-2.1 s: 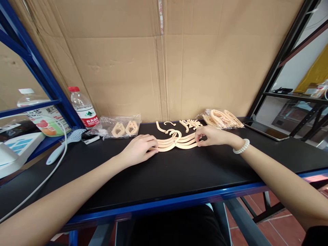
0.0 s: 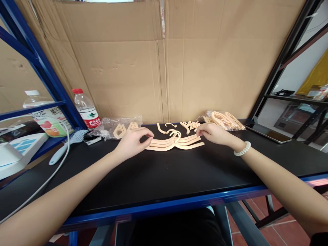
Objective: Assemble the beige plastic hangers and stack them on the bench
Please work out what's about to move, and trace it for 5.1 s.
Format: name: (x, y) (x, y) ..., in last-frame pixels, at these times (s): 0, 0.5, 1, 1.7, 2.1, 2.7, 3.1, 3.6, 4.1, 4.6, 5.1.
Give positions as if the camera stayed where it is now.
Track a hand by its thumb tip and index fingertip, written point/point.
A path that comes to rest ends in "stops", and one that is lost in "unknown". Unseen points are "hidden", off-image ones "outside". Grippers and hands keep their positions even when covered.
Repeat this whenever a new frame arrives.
beige hanger arm: (160, 130) (160, 130) (160, 130) (160, 130) (160, 130) (160, 130) (160, 130) (160, 130) (158, 128) (157, 118) (156, 137)
beige hanger hook: (170, 124) (170, 124) (170, 124) (170, 124) (170, 124) (170, 124) (170, 124) (170, 124) (172, 123) (176, 110) (196, 131)
left hand: (152, 137)/(153, 139) (147, 145)/(143, 149) (157, 170)/(167, 164) (183, 187)/(183, 161) (191, 214)/(204, 215) (176, 182)/(172, 184) (173, 178)/(173, 177) (160, 130)/(156, 131) (161, 129)/(157, 129) (160, 120)/(159, 120) (169, 145)/(160, 141)
right hand: (203, 132)/(200, 138) (203, 143)/(203, 143) (203, 142)/(204, 143) (202, 142)/(204, 144) (202, 141)/(202, 143) (202, 138)/(204, 141) (202, 135)/(209, 138) (181, 122)/(181, 125) (175, 128)/(176, 126) (179, 116)/(181, 120) (182, 140)/(183, 139)

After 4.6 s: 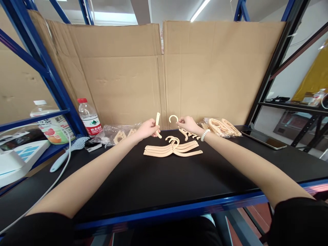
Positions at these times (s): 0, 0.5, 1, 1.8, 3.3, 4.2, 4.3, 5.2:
beige hanger arm: (157, 126) (154, 145) (156, 155) (156, 163) (155, 160) (155, 159) (155, 158) (151, 160)
beige hanger hook: (175, 118) (191, 139) (183, 143) (179, 149) (183, 147) (182, 147) (182, 147) (177, 147)
left hand: (160, 127)/(158, 128) (168, 152)/(159, 148) (170, 161)/(166, 159) (172, 168)/(169, 169) (172, 163)/(169, 164) (173, 165)/(169, 165) (173, 165)/(170, 165) (177, 165)/(175, 163)
right hand: (178, 124)/(180, 127) (180, 147)/(181, 146) (181, 156)/(180, 157) (179, 164)/(179, 163) (181, 160)/(181, 159) (179, 161)/(181, 160) (178, 162)/(180, 160) (176, 156)/(178, 158)

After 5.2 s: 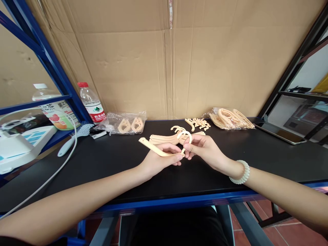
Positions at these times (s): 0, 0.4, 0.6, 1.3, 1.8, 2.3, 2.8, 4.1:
beige hanger hook: (187, 137) (181, 136) (181, 136) (176, 133) (178, 133) (177, 139) (178, 147) (177, 149)
beige hanger arm: (191, 124) (191, 124) (191, 123) (186, 121) (184, 122) (191, 129) (191, 132) (192, 132)
left hand: (184, 156)/(181, 154) (183, 153)/(181, 153) (182, 153)/(180, 153) (179, 150)/(176, 150) (180, 152)/(178, 150) (181, 156)/(177, 154) (180, 159)/(178, 156) (180, 159)/(180, 156)
right hand: (184, 147)/(185, 149) (194, 125)/(191, 126) (197, 125)/(191, 128) (195, 121)/(192, 119) (191, 135)/(190, 132) (186, 147)/(181, 140) (184, 152)/(180, 146) (184, 152)/(181, 147)

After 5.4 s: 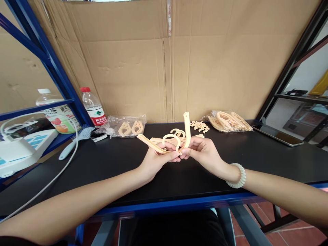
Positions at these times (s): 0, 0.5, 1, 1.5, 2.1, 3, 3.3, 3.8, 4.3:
beige plastic hanger: (179, 145) (179, 145) (179, 145) (179, 145) (179, 145) (178, 139) (176, 135) (174, 131) (172, 130)
beige plastic hanger: (178, 141) (178, 141) (178, 141) (178, 141) (178, 141) (177, 136) (175, 133) (173, 129) (171, 128)
beige plastic hanger: (177, 139) (177, 139) (177, 139) (177, 139) (177, 139) (176, 134) (174, 131) (172, 127) (170, 126)
beige hanger arm: (156, 148) (155, 145) (157, 137) (163, 154) (165, 150) (165, 143) (164, 139) (163, 135) (161, 134)
beige hanger hook: (175, 139) (176, 135) (180, 124) (181, 136) (182, 135) (181, 133) (179, 130) (177, 126) (175, 125)
beige hanger arm: (188, 133) (199, 139) (197, 143) (196, 153) (195, 149) (191, 142) (189, 139) (186, 135) (183, 135)
left hand: (181, 154)/(178, 153) (179, 151)/(174, 149) (166, 138)/(161, 138) (161, 154)/(158, 154) (160, 149)/(161, 147) (163, 143)/(168, 137) (160, 139)/(165, 134) (159, 135)/(164, 130) (156, 135)/(160, 129)
right hand: (183, 151)/(183, 150) (186, 149)/(187, 147) (204, 146)/(207, 142) (203, 154)/(207, 149) (202, 150)/(205, 146) (184, 147)/(185, 136) (183, 142)/(184, 132) (181, 138)/(181, 128) (178, 138)/(178, 129)

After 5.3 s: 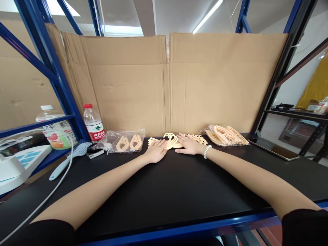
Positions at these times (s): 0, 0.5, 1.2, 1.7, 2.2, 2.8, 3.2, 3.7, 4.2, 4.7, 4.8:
beige hanger arm: (161, 148) (162, 148) (164, 151) (164, 151) (164, 151) (164, 151) (161, 150) (162, 151) (161, 162) (155, 164) (155, 164)
beige hanger arm: (184, 146) (185, 146) (187, 149) (187, 149) (187, 149) (187, 149) (187, 149) (187, 150) (192, 162) (188, 166) (188, 165)
left hand: (167, 149)/(167, 142) (169, 149)/(168, 141) (163, 157)/(167, 152) (162, 158)/(167, 153) (163, 158)/(167, 152) (166, 157)/(172, 157) (170, 155)/(174, 151) (178, 151)/(180, 151) (177, 156)/(181, 159) (174, 160)/(178, 161) (174, 161)/(178, 162)

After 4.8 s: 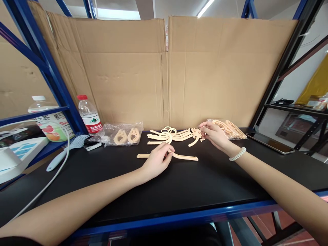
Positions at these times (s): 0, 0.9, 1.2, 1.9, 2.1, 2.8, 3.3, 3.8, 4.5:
beige hanger arm: (150, 156) (148, 153) (149, 154) (149, 153) (150, 153) (152, 152) (150, 151) (150, 151) (143, 152)
beige hanger hook: (168, 137) (161, 132) (161, 134) (160, 133) (160, 134) (161, 137) (161, 136) (160, 136) (159, 124)
beige hanger arm: (184, 157) (181, 149) (182, 150) (182, 148) (182, 148) (184, 149) (183, 148) (183, 148) (185, 142)
small curved beige plastic piece: (194, 142) (193, 123) (204, 131) (201, 137) (200, 138) (204, 136) (202, 137) (201, 135) (207, 131)
left hand: (171, 153)/(174, 154) (168, 148)/(172, 149) (168, 148)/(173, 149) (167, 147)/(172, 148) (167, 147)/(172, 148) (170, 149)/(176, 150) (169, 149)/(175, 149) (168, 148)/(174, 149) (166, 142)/(168, 138)
right hand: (199, 129)/(201, 128) (192, 139)/(194, 136) (196, 143)/(196, 141) (198, 138)/(194, 138) (197, 138)/(192, 140) (198, 143)/(198, 145) (197, 144)/(197, 146) (195, 144)/(197, 145) (206, 130)/(206, 133)

